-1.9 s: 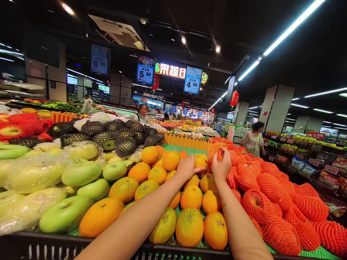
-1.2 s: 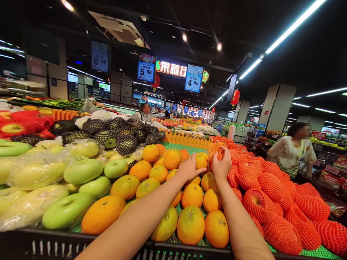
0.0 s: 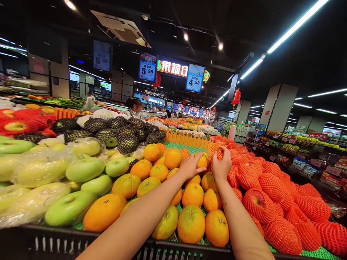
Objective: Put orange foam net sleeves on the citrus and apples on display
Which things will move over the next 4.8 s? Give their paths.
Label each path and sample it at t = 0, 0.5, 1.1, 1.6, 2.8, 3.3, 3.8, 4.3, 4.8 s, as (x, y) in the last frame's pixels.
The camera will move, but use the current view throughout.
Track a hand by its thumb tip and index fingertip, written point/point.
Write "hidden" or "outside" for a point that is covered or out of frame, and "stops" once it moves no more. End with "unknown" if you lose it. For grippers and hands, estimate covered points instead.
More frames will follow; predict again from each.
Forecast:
left hand: (205, 169)/(203, 154) (204, 172)/(200, 151) (190, 142)/(187, 137) (200, 169)/(201, 157) (196, 149)/(190, 144) (181, 160)/(177, 149) (183, 158)/(177, 149) (190, 152)/(181, 151) (173, 158)/(174, 148)

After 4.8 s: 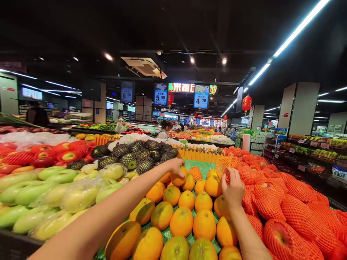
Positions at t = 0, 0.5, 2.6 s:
left hand: (184, 179)/(184, 168) (189, 182)/(186, 170) (170, 186)/(175, 167)

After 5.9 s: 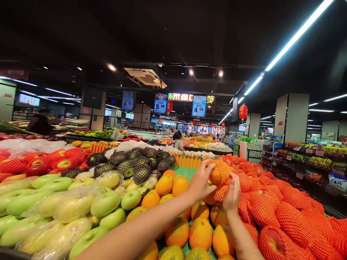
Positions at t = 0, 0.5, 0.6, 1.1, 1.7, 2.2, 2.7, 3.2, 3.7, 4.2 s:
bunch of orange foam net sleeves: (221, 192) (219, 196) (218, 196) (216, 204) (211, 209) (216, 211) (215, 207) (218, 200) (223, 196) (227, 189)
yellow-orange citrus: (218, 173) (220, 176) (220, 176) (207, 188) (206, 189) (205, 201) (202, 195) (196, 204) (179, 187) (199, 179)
orange foam net sleeve: (222, 170) (222, 171) (221, 171) (207, 180) (211, 179) (202, 181) (206, 179) (216, 184) (226, 179) (235, 178)
left hand: (213, 182)/(216, 166) (212, 187)/(222, 170) (210, 188)/(222, 171) (203, 196)/(208, 187) (200, 195)/(206, 175) (194, 198)/(204, 197) (197, 200)/(205, 188) (195, 207)/(193, 194) (183, 182)/(179, 179) (204, 188)/(199, 172)
right hand: (231, 179)/(227, 173) (227, 177)/(227, 172) (228, 176)/(226, 173) (220, 178)/(214, 181) (215, 179)/(209, 178) (210, 180)/(209, 186) (211, 181)/(211, 183) (226, 175)/(225, 180) (236, 176)/(234, 180) (235, 184)/(230, 176)

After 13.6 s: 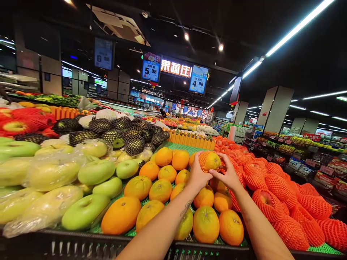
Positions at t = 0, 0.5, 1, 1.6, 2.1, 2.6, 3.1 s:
yellow-orange citrus: (211, 162) (216, 163) (225, 161) (231, 160) (216, 167) (172, 149) (159, 165)
orange foam net sleeve: (204, 162) (208, 162) (212, 162) (215, 168) (224, 185) (229, 177) (232, 177)
left hand: (213, 173)/(203, 153) (214, 175)/(206, 150) (220, 174)/(213, 154) (200, 169)/(209, 161) (218, 181)/(213, 157) (182, 152)/(167, 143) (165, 173)/(153, 158)
right hand: (210, 170)/(214, 156) (207, 172)/(215, 155) (219, 162)/(221, 156) (229, 159)/(228, 159) (212, 166)/(215, 163) (235, 153)/(229, 166) (239, 153)/(231, 166)

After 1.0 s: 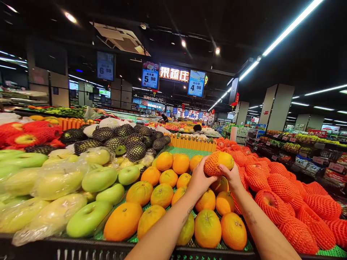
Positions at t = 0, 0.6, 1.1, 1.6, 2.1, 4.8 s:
yellow-orange citrus: (223, 162) (229, 161) (214, 169) (170, 153) (159, 170) (161, 168)
orange foam net sleeve: (212, 165) (215, 170) (224, 187) (230, 178) (232, 178) (219, 178)
left hand: (220, 176)/(212, 156) (200, 171)/(209, 164) (218, 183)/(212, 160) (181, 156)/(167, 148) (166, 177)/(154, 163) (174, 147)/(173, 141)
right hand: (218, 164)/(221, 158) (228, 161)/(228, 160) (212, 169)/(215, 165) (235, 154)/(229, 168) (238, 154)/(231, 167) (216, 168)/(214, 180)

